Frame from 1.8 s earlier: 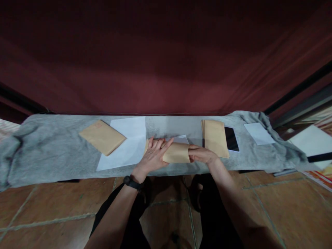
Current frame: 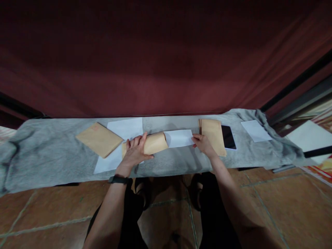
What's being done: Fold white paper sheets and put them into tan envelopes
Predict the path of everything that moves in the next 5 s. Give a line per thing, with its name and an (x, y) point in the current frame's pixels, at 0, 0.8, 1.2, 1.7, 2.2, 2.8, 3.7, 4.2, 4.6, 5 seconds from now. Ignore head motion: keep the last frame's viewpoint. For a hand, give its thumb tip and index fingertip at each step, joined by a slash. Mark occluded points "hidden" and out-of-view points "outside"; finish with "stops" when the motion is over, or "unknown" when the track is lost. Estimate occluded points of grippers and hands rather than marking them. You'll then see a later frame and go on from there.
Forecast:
tan envelope: (146, 146) (157, 145) (158, 146) (160, 144) (166, 128) (168, 140) (168, 142) stops
left hand: (151, 155)/(146, 133) (162, 157)/(159, 133) (162, 156)/(160, 133) (162, 154)/(162, 133) (160, 140)/(154, 134) unknown
right hand: (192, 139)/(190, 141) (177, 145)/(178, 151) (177, 145)/(177, 144) (177, 145)/(177, 145) (179, 140)/(179, 138) (180, 142)/(177, 138) (171, 152)/(167, 146) (178, 145)/(172, 147) (180, 142)/(175, 140) (173, 146)/(167, 143)

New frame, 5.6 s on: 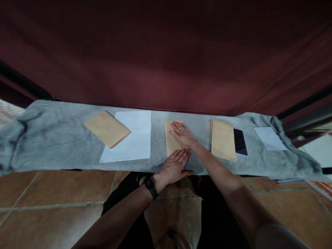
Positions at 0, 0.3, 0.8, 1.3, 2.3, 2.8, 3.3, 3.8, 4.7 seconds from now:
left hand: (191, 173)/(191, 155) (183, 162)/(189, 155) (177, 159)/(183, 156) (178, 152)/(179, 152) (185, 134)/(186, 126) (184, 144)/(186, 136) (186, 160)/(185, 147) (179, 158)/(184, 149) (173, 154)/(172, 142)
right hand: (173, 133)/(172, 125) (173, 136)/(172, 128) (176, 144)/(174, 137) (180, 149)/(177, 141) (185, 152)/(178, 149) (186, 150)/(182, 152) (186, 146)/(180, 141) (184, 158)/(180, 146) (174, 168)/(177, 152)

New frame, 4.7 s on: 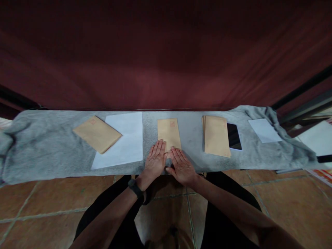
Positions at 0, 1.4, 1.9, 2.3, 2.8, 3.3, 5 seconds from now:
left hand: (166, 155)/(165, 143) (171, 133)/(168, 125) (178, 134)/(177, 126) (170, 137)/(165, 128) (183, 163)/(179, 147) (172, 162)/(167, 146) unknown
right hand: (166, 170)/(169, 153) (174, 163)/(178, 149) (175, 163)/(177, 149) (174, 162)/(177, 149) (178, 157)/(176, 145) (181, 154)/(179, 143) (174, 153)/(173, 142)

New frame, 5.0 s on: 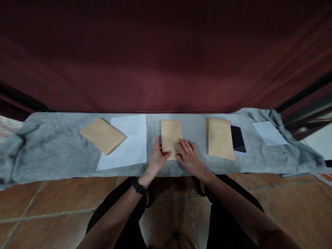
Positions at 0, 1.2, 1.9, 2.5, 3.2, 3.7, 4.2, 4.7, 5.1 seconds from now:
tan envelope: (172, 139) (174, 130) (174, 137) stops
right hand: (178, 155)/(177, 144) (188, 141)/(186, 134) (178, 147)/(176, 137) (173, 129)/(172, 122) (166, 139)/(163, 133) (170, 151)/(164, 145) (173, 130)/(173, 123) (175, 145)/(172, 136) (176, 157)/(172, 147)

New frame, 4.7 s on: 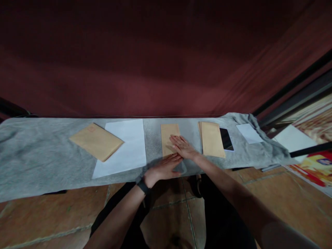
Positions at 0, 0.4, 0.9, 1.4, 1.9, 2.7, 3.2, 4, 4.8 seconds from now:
left hand: (180, 175)/(184, 161) (170, 151)/(175, 152) (176, 149)/(174, 139) (174, 154)/(175, 142) (171, 155)/(168, 144) (175, 155)/(175, 143) (174, 146)/(173, 136) (166, 138)/(162, 132) (170, 134)/(167, 128)
right hand: (173, 147)/(170, 139) (175, 159)/(171, 149) (181, 156)/(175, 151) (173, 164)/(175, 150) (177, 166)/(179, 151) (174, 154)/(173, 143) (173, 142)/(172, 135) (178, 137)/(180, 131) (173, 133)/(175, 128)

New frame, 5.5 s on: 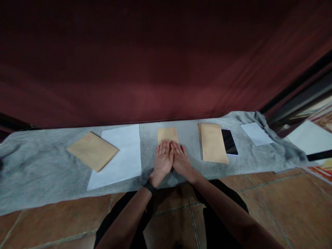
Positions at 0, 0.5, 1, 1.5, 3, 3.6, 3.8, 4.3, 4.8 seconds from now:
left hand: (171, 152)/(168, 142) (166, 159)/(162, 148) (167, 166)/(165, 153) (171, 178)/(166, 161) (169, 147)/(166, 138) (176, 156)/(172, 144) (189, 171)/(186, 158) (193, 181)/(188, 164) (181, 169)/(179, 159)
right hand: (172, 155)/(170, 144) (176, 158)/(176, 147) (175, 167)/(175, 154) (175, 178)/(178, 161) (172, 146)/(173, 139) (178, 147)/(179, 139) (176, 151)/(175, 142) (178, 151)/(179, 142) (183, 146)/(181, 146)

